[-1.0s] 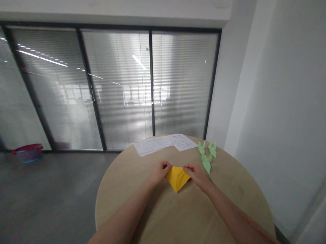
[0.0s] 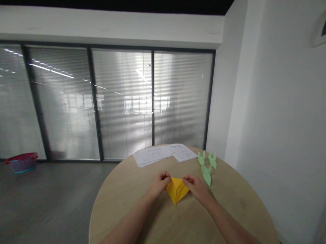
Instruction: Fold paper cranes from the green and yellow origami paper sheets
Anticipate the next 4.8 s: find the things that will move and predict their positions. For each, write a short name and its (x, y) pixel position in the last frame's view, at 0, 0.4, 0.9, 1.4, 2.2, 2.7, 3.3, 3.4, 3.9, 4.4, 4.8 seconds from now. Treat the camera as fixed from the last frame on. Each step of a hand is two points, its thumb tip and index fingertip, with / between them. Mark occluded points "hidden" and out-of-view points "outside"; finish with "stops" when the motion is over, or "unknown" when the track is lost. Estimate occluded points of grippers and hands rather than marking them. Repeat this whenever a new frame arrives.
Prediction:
yellow origami paper: (176, 189) (176, 189) (176, 188) (176, 187) (180, 187) (181, 186) (181, 184) (181, 184) (182, 183) (180, 183) (178, 181)
left hand: (171, 179)/(170, 181) (170, 179)/(168, 180) (170, 178)/(169, 179) (171, 176)/(170, 177) (173, 176)/(172, 181) (174, 179)/(175, 178) (176, 182)/(175, 176) (176, 182)/(176, 176) (173, 185)/(176, 174) (173, 185)/(176, 173) (170, 181)/(174, 171)
right hand: (182, 180)/(182, 183) (183, 180)/(182, 181) (183, 179)/(181, 180) (183, 179)/(181, 178) (186, 177)/(185, 181) (186, 177)/(185, 179) (186, 176)/(185, 179) (187, 176)/(185, 178) (187, 176)/(186, 170) (184, 183)/(184, 169) (184, 184)/(182, 170)

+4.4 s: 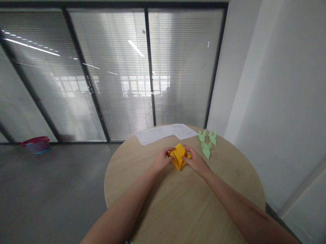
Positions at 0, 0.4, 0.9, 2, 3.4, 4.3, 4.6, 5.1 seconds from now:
yellow origami paper: (179, 157) (177, 155) (178, 154) (181, 158) (180, 160) (179, 163) (180, 168) (179, 176)
left hand: (172, 159)/(176, 149) (170, 156)/(173, 147) (170, 156)/(174, 147) (174, 150)/(178, 152) (178, 155)/(177, 156) (178, 155)/(175, 161) (178, 155)/(177, 157) (177, 153)/(176, 156)
right hand: (183, 157)/(183, 145) (183, 157)/(181, 146) (185, 155)/(182, 149) (185, 152)/(185, 150) (184, 152)/(181, 153) (181, 157)/(178, 155) (180, 161)/(177, 160) (178, 169)/(176, 169)

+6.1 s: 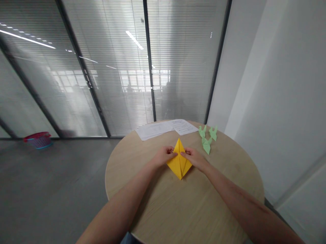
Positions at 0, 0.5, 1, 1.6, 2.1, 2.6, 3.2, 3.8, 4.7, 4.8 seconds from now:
yellow origami paper: (179, 161) (178, 163) (176, 165) (177, 164) (182, 155) (180, 154) (178, 149) (178, 148) (178, 155) (176, 152)
left hand: (179, 155)/(177, 155) (179, 155)/(176, 158) (178, 153)/(176, 156) (177, 151)/(175, 155) (177, 152)/(180, 152) (177, 153)/(180, 149) (178, 147)/(180, 149) (176, 149)/(178, 145) (178, 152)/(178, 154) (176, 150)/(177, 152)
right hand: (180, 154)/(178, 154) (178, 160)/(176, 158) (176, 163)/(177, 163) (177, 161)/(177, 162) (181, 153)/(179, 152) (184, 148)/(178, 151) (181, 152)/(180, 149) (182, 150)/(181, 149) (181, 154)/(180, 153) (181, 152)/(182, 152)

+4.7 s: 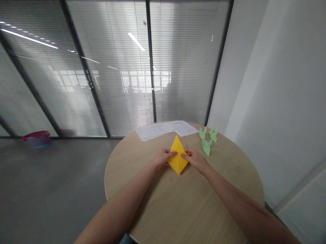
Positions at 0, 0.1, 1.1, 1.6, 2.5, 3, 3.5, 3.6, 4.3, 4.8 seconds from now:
yellow origami paper: (178, 156) (176, 153) (176, 151) (178, 154) (175, 148) (174, 147) (170, 144) (171, 145) (177, 154) (179, 154)
left hand: (178, 153)/(178, 155) (177, 151)/(177, 153) (177, 150)/(177, 152) (181, 154)/(182, 153) (176, 149)/(176, 147) (175, 147)/(174, 148) (171, 144)/(171, 144) (172, 144)/(172, 144) (179, 152)/(179, 154) (179, 152)/(179, 155)
right hand: (181, 155)/(180, 154) (181, 153)/(182, 153) (180, 153)/(182, 153) (182, 151)/(186, 153) (178, 160)/(178, 154) (178, 157)/(180, 161) (178, 163)/(179, 166) (179, 161)/(179, 162) (181, 153)/(179, 155) (181, 153)/(179, 154)

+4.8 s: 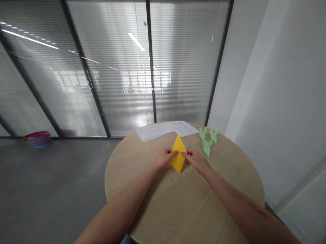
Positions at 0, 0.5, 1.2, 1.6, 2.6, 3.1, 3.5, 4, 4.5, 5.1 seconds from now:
yellow origami paper: (179, 154) (180, 155) (183, 152) (180, 153) (181, 153) (182, 152) (184, 148) (189, 145) (185, 147) (186, 147)
left hand: (179, 152)/(179, 155) (177, 150)/(178, 151) (178, 153)/(179, 152) (177, 151)/(176, 146) (179, 152)/(177, 154) (180, 153)/(178, 157) (182, 157)/(180, 162) (184, 165)/(180, 169) (182, 159)/(179, 163) (182, 164)/(177, 167)
right hand: (181, 153)/(179, 154) (181, 152)/(179, 154) (183, 151)/(181, 152) (181, 152)/(179, 154) (181, 153)/(180, 155) (182, 151)/(181, 153) (184, 149)/(183, 152) (189, 145)/(188, 146) (185, 148)/(184, 150) (185, 149)/(184, 151)

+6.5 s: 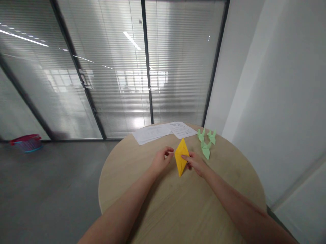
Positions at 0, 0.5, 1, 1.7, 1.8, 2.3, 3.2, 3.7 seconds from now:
right hand: (181, 156)/(181, 159) (178, 159)/(177, 161) (179, 159)/(178, 150) (182, 157)/(179, 155) (182, 157)/(179, 152) (180, 156)/(177, 155) stops

